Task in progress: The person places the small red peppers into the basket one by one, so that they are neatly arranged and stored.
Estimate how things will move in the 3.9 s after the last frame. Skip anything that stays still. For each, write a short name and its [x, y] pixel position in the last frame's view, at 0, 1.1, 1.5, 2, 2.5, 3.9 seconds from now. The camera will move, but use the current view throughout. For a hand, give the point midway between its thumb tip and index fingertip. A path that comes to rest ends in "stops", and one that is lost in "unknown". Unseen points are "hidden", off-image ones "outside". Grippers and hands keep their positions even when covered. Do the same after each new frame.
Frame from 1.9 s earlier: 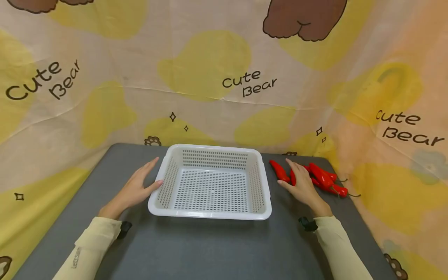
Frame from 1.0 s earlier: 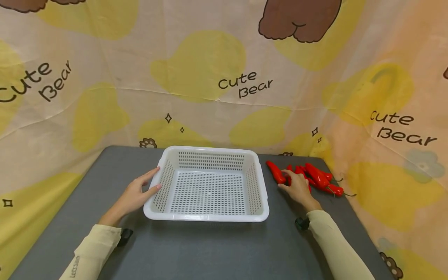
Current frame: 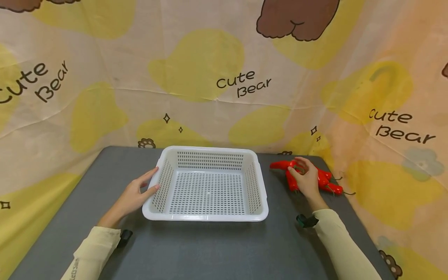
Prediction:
small red pepper: [283, 166] [258, 142] [237, 149] [217, 150] [203, 156] [176, 192]
right hand: [289, 162] [267, 122] [241, 127] [221, 132] [206, 142] [174, 179]

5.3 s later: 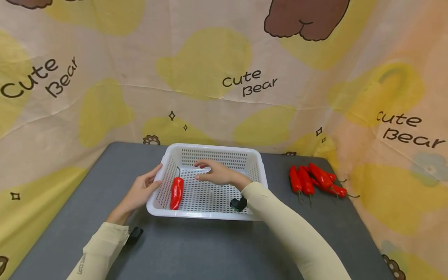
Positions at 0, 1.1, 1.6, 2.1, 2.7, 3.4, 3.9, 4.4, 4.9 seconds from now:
right hand: [192, 173] [241, 166] [264, 165] [281, 169] [295, 173] [296, 179] [294, 182] [288, 183] [285, 184]

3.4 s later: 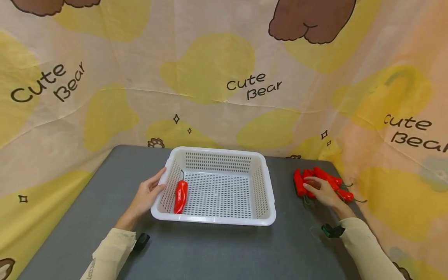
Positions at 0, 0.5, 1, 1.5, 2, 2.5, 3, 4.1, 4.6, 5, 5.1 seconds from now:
small red pepper: [299, 184] [299, 184] [295, 181] [294, 181] [292, 179] [291, 177] [300, 171] [271, 157] [254, 155] [241, 154] [238, 155]
right hand: [301, 183] [299, 185] [293, 187] [290, 188] [294, 181] [301, 172] [316, 158] [273, 146] [255, 142] [240, 140] [236, 142]

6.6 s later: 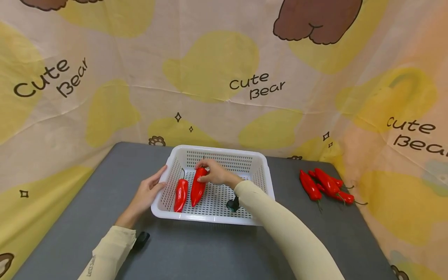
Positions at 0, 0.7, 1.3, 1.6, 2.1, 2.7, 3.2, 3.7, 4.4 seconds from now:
small red pepper: [198, 186] [193, 195] stops
right hand: [194, 175] [189, 187] [198, 180] [206, 176] [228, 164] [262, 167] [286, 174] [303, 180] [313, 192]

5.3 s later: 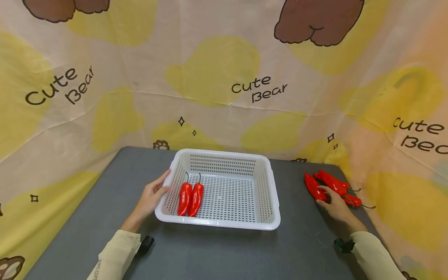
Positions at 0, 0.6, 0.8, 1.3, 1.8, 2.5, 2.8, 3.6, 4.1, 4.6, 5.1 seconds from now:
small red pepper: [314, 188] [315, 188] [312, 187] [312, 179] [310, 179] [318, 177] [312, 172] [288, 162] [269, 159] [248, 163] [233, 170]
right hand: [315, 195] [315, 194] [317, 192] [322, 180] [323, 171] [327, 163] [317, 160] [289, 150] [269, 147] [247, 152] [230, 160]

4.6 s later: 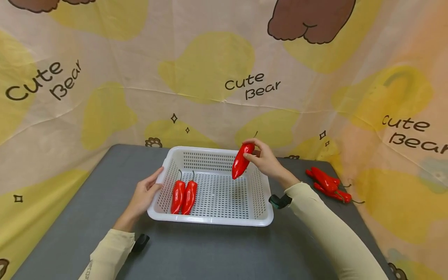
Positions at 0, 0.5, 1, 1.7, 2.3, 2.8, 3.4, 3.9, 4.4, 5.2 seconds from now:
small red pepper: [242, 160] [227, 167] [218, 174] [207, 189] [202, 198] stops
right hand: [240, 150] [223, 157] [214, 164] [203, 178] [197, 190] [196, 187] [221, 166] [272, 163] [310, 169] [330, 178]

